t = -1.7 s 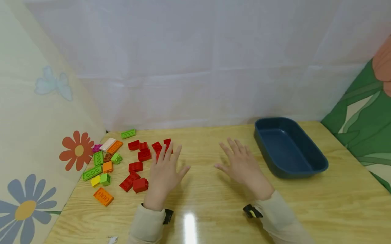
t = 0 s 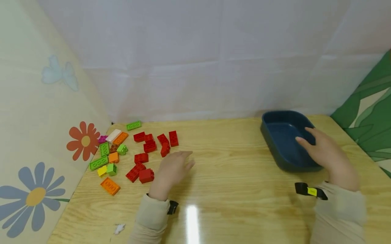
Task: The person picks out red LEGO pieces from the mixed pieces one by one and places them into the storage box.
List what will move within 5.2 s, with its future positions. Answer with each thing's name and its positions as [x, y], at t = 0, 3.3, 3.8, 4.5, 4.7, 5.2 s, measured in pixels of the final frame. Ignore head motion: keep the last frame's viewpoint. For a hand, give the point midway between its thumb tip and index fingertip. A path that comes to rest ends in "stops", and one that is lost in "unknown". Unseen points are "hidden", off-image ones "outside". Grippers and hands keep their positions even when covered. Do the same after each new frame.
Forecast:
blue storage box: [293, 140] hidden [252, 140] [240, 140] [236, 141] [224, 141]

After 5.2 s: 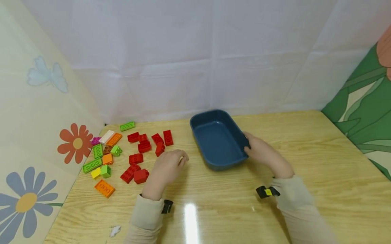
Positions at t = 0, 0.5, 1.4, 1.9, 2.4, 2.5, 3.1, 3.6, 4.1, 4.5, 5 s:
blue storage box: [219, 139] [209, 139] stops
square red LEGO block: [141, 176] [141, 176] [141, 176] [141, 176] [142, 175] [142, 175] [147, 173] [153, 169] [164, 157] [180, 152] [195, 150]
left hand: [196, 161] [190, 159] [174, 162] [154, 170] [153, 175] [153, 176] [157, 173] [163, 169] [174, 158] [189, 152] [205, 150]
right hand: [252, 139] [241, 139] [240, 143] stops

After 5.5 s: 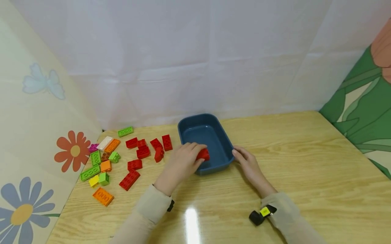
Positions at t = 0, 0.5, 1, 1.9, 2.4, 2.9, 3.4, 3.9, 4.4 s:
left hand: [214, 154] [218, 154] [216, 158] [218, 158] [217, 156] [212, 158] [189, 153] [162, 163] [148, 172]

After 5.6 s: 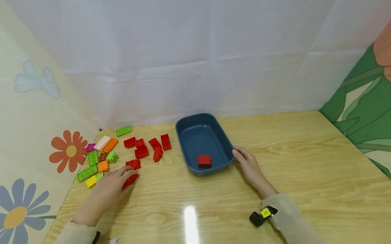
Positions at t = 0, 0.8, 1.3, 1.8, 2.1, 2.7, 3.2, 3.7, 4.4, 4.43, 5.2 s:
long red LEGO brick: [129, 180] [134, 179] [146, 175] [158, 171] [167, 169] [179, 162] [176, 157] [191, 153] [206, 149] [206, 149] [216, 150]
left hand: [143, 180] [146, 180] [158, 176] [170, 172] [179, 170] [189, 162] [188, 158] [201, 153] [216, 150] [216, 150] [225, 150]

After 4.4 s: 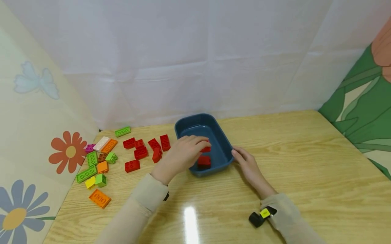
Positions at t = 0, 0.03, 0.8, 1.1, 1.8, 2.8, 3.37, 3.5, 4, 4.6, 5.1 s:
long red LEGO brick: [205, 149] [205, 149] [215, 150] [217, 152] [217, 156] [218, 157] [215, 156] stops
left hand: [215, 150] [215, 150] [224, 151] [227, 152] [228, 157] [229, 157] [227, 153] [224, 151] [209, 149] [188, 146] [167, 144]

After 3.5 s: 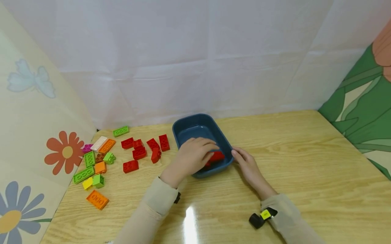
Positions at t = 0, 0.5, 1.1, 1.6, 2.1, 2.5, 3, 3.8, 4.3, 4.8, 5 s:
small red LEGO block: hidden hidden hidden [156, 156] [156, 156] [156, 155] [156, 156] [155, 152] [155, 147] [166, 145] [170, 145]
left hand: [224, 152] [209, 149] [188, 146] [166, 145] [164, 150] [165, 155] [166, 155] [164, 152] [168, 145] [178, 145] [181, 144]

